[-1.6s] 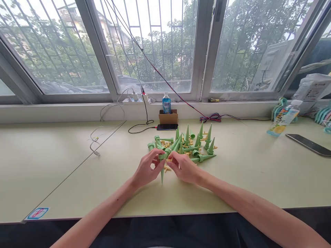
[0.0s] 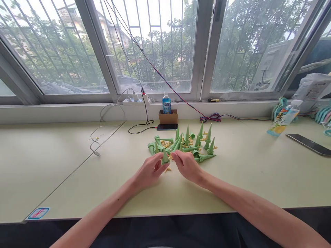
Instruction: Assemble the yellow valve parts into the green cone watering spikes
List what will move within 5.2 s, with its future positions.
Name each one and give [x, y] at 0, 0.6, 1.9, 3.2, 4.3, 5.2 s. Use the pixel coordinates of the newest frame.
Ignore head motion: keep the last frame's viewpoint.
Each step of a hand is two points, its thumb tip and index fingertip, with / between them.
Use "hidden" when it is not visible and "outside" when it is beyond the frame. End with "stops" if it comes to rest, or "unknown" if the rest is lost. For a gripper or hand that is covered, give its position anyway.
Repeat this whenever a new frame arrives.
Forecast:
left hand: [167, 164]/[166, 163] [167, 164]/[168, 162] [159, 157]/[162, 162] [159, 143]/[162, 142] [161, 141]/[165, 140] [162, 144]/[164, 142]
right hand: [173, 153]/[176, 163] [171, 157]/[171, 161] [175, 153]/[174, 148] [169, 166]/[170, 169] stops

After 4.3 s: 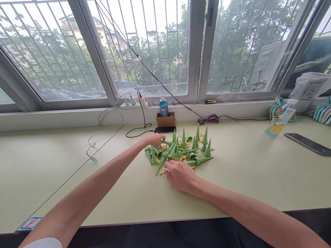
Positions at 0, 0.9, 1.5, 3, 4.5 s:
green cone watering spike: [153, 156] [153, 156] [153, 156] [153, 156] [154, 166]
left hand: [159, 144]/[163, 143] [160, 147]/[163, 146] [150, 140]/[153, 141] [155, 170]/[154, 176] [150, 152]/[150, 156]
right hand: [168, 171]/[169, 173] [168, 171]/[169, 173] [168, 171]/[168, 172] [164, 179]/[167, 181] [168, 173]/[166, 171]

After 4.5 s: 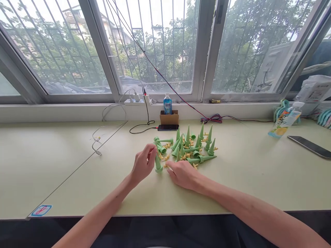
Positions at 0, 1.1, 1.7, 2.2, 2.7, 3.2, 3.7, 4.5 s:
yellow valve part: hidden [166, 170] [166, 171] [164, 161] [164, 162] [165, 163] [165, 162] [167, 166]
left hand: [154, 149]/[154, 152] [164, 156]/[162, 159] [165, 155]/[162, 158] [163, 152]/[161, 155] [163, 152]/[161, 155] [164, 151]/[161, 155] [164, 152]/[160, 156] [166, 157]/[162, 160]
right hand: [170, 170]/[168, 167] [171, 173]/[170, 173] [168, 175]/[169, 174] [168, 163]/[166, 168] [168, 164]/[163, 167] [168, 163]/[164, 165] [169, 164]/[166, 168] [171, 166]/[166, 168]

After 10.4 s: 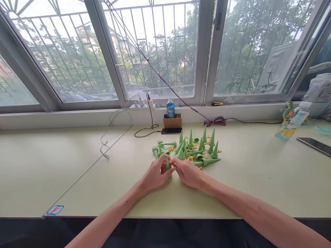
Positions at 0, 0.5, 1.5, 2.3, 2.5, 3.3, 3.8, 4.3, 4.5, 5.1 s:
left hand: [173, 168]/[169, 165] [173, 168]/[169, 165] [173, 169]/[169, 165] [173, 169]/[169, 165] [173, 169]/[169, 165] [173, 169]/[170, 165] [173, 168]/[169, 166] [171, 162]/[167, 162] [170, 161]/[165, 161] [167, 159]/[164, 162]

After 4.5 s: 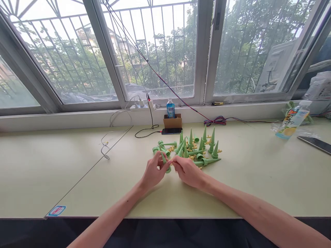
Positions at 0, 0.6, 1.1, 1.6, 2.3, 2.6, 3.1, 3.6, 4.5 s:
green cone watering spike: [166, 164] [166, 165] [166, 165] [165, 165] [166, 167] [168, 168] [168, 165] [168, 161] [172, 169]
left hand: [170, 161]/[166, 161] [167, 159]/[165, 162] [167, 159]/[166, 161] [166, 156]/[164, 159] [167, 160]/[166, 163] [168, 163]/[169, 164] [164, 158]/[166, 162] [165, 155]/[169, 160] [171, 165]/[170, 157]
right hand: [174, 163]/[173, 169] [174, 165]/[177, 171] [172, 165]/[177, 173] [171, 171]/[168, 167] [171, 168]/[177, 173] [173, 164]/[180, 172] [173, 164]/[178, 171] [175, 161]/[177, 168] [176, 159]/[182, 168]

